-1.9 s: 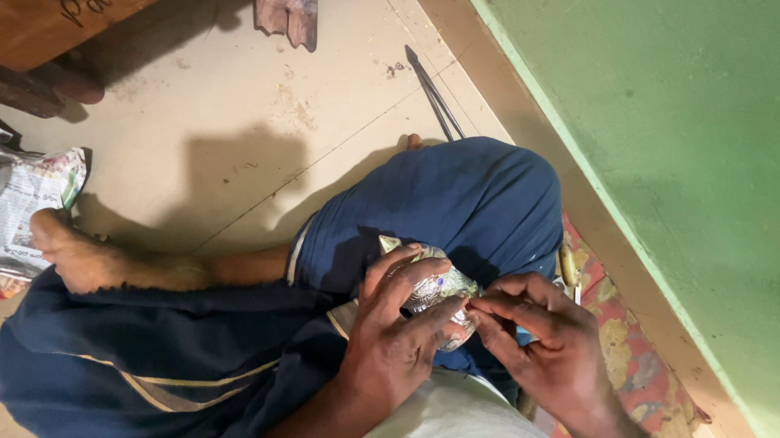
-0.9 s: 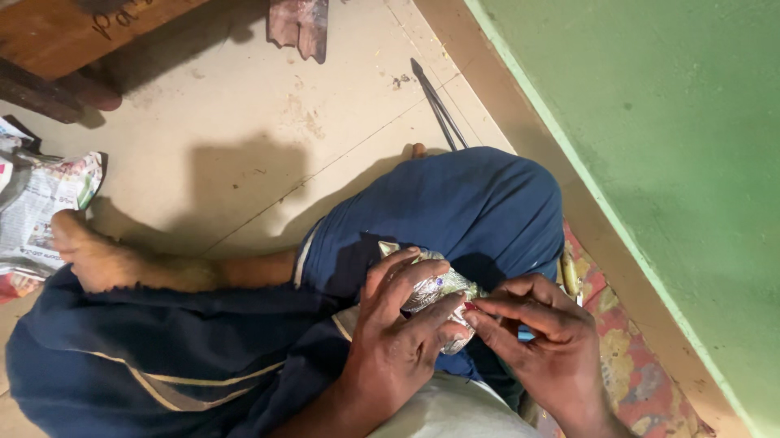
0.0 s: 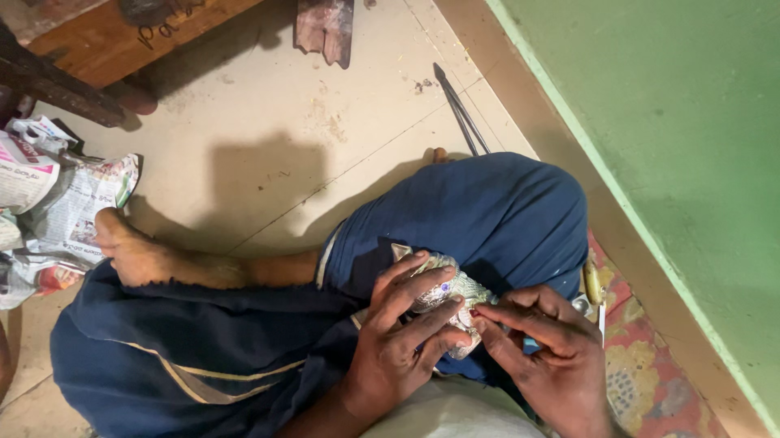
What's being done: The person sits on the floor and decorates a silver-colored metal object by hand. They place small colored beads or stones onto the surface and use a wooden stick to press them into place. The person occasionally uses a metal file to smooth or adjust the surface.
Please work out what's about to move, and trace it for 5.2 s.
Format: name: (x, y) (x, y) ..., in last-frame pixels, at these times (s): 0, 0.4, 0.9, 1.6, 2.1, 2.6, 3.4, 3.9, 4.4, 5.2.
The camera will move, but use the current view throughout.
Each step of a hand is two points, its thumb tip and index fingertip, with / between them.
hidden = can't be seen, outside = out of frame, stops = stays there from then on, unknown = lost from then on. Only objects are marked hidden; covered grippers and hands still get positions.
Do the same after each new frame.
small dark metal setting tool: (479, 314) (483, 313) (490, 309) (498, 311) (502, 309) (503, 307) (498, 303) (495, 305) (512, 290) hidden
left hand: (468, 340)/(461, 302) (472, 336)/(465, 302) (481, 335)/(469, 298) (478, 338)/(476, 304) (477, 332)/(475, 298) (483, 325)/(480, 291) (486, 327)/(484, 292) (484, 318)/(483, 297) (478, 316)/(482, 299) (461, 318)/(474, 300)
right hand: (485, 329)/(484, 305) (490, 328)/(491, 304) (499, 325)/(497, 306) (512, 324)/(510, 300) (517, 319)/(513, 297) (521, 322)/(517, 300) (517, 318)/(513, 299) (513, 319)/(508, 299) (535, 296)/(525, 278) (593, 326)/(592, 314)

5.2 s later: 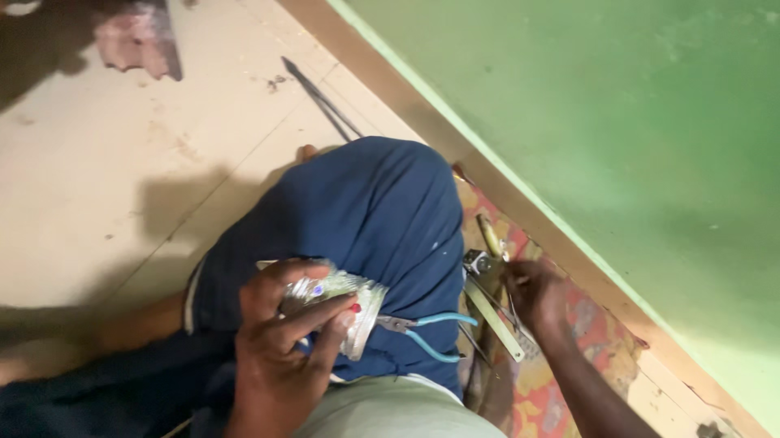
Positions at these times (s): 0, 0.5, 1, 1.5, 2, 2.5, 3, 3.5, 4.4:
thick yellowish wooden stick: (490, 236) (540, 191) (423, 294) (459, 282) (468, 277) (459, 285) (416, 297) stops
right hand: (505, 277)/(502, 267) (521, 216)/(534, 196) (428, 313)/(448, 269) (463, 296)/(500, 250) (465, 290)/(502, 232) (459, 303)/(492, 241) (417, 310)/(440, 255) (410, 314)/(429, 268) (419, 310)/(437, 264)

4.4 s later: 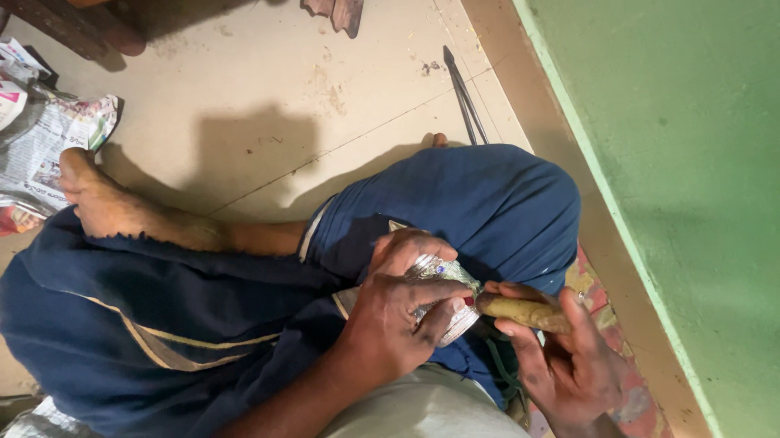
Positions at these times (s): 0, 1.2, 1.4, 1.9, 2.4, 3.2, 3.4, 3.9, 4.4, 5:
thick yellowish wooden stick: (528, 313) (546, 259) (532, 257) (486, 277) stops
small dark metal setting tool: hidden hidden hidden hidden (488, 303) (488, 305) (483, 305) (508, 298) (477, 299) (484, 303)
left hand: (454, 309)/(465, 291) (451, 303)/(460, 285) (449, 301)/(461, 283) (457, 306)/(465, 286) (467, 328)/(464, 291) (470, 326)/(463, 286) (470, 320)/(464, 286) stops
right hand: (514, 325)/(563, 289) (522, 273)/(544, 229) (555, 289)/(573, 258) (534, 343)/(533, 327) (502, 311)/(505, 285) (498, 314)/(504, 293) (494, 316)/(504, 294) (514, 308)/(520, 287) (486, 312)/(492, 292) (495, 313)/(498, 290)

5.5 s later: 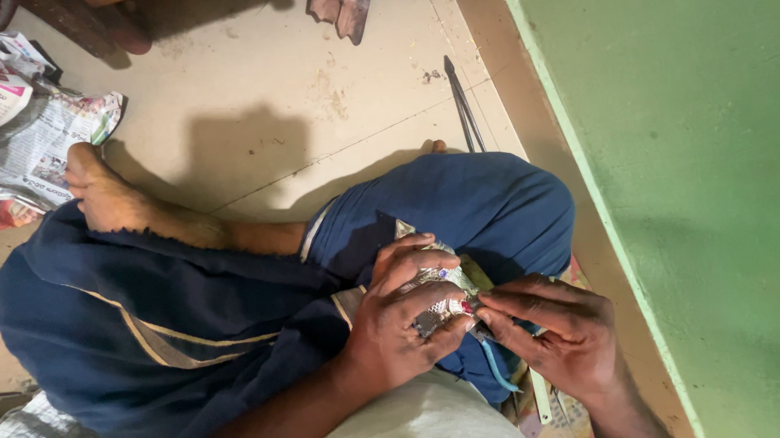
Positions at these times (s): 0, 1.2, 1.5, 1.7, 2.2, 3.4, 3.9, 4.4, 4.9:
small dark metal setting tool: (477, 304) (479, 311) (482, 315) (482, 315) (485, 313) (521, 311) (526, 317) (495, 337) (466, 356)
right hand: (487, 316)/(488, 294) (489, 329)/(486, 308) (484, 336)/(481, 316) (480, 343)/(477, 318) (484, 346)/(477, 312) (509, 321)/(513, 294) (512, 334)/(513, 306) (471, 385)/(470, 361) (534, 314)/(543, 299)

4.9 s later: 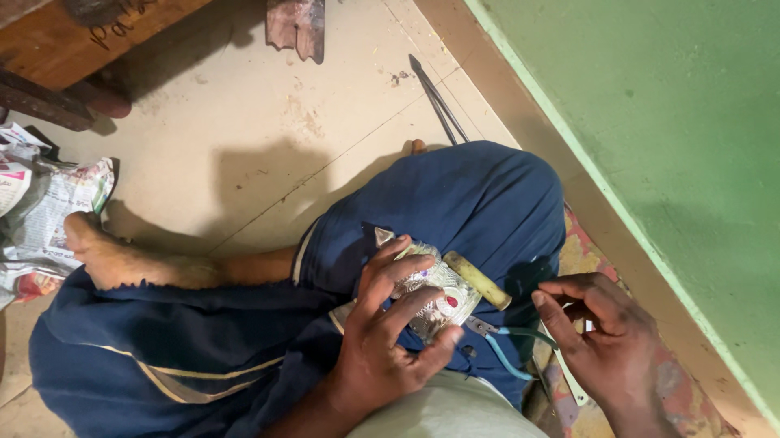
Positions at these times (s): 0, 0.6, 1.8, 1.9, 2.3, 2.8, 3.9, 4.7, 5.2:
thick yellowish wooden stick: (477, 280) (488, 284) (461, 265) stops
small dark metal setting tool: (469, 352) (469, 352) hidden hidden (498, 311) (459, 304) (453, 310) (461, 307) (459, 306)
left hand: (455, 330)/(437, 294) (451, 335)/(428, 311) (452, 320)/(437, 298) (454, 321)/(440, 299) (454, 322)/(443, 298) (453, 320)/(441, 296) (456, 323)/(442, 299) (459, 323)/(446, 297) (459, 315)/(449, 298)
right hand: (535, 298)/(542, 281) (505, 314)/(496, 249) (503, 362)/(484, 329) (501, 387)/(472, 360) (518, 324)/(513, 302) (480, 308)/(477, 291) stops

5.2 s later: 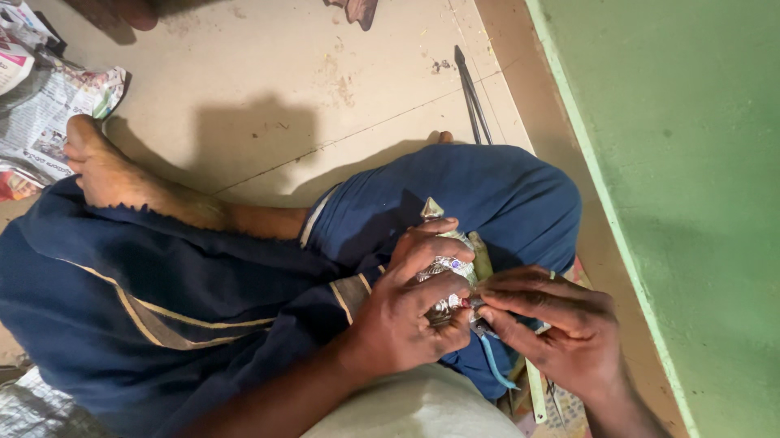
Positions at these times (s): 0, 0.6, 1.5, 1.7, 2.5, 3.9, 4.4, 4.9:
left hand: (465, 312)/(462, 292) (466, 315)/(462, 296) (460, 320)/(460, 304) (452, 343)/(456, 306) (455, 321)/(462, 279) (461, 321)/(468, 283) (464, 328)/(469, 291) (462, 307)/(467, 291)
right hand: (485, 311)/(489, 294) (494, 322)/(483, 301) (476, 327)/(475, 308) (478, 330)/(475, 310) (495, 299)/(497, 280) (487, 304)/(492, 288) (485, 308)/(491, 293) (479, 312)/(489, 295)

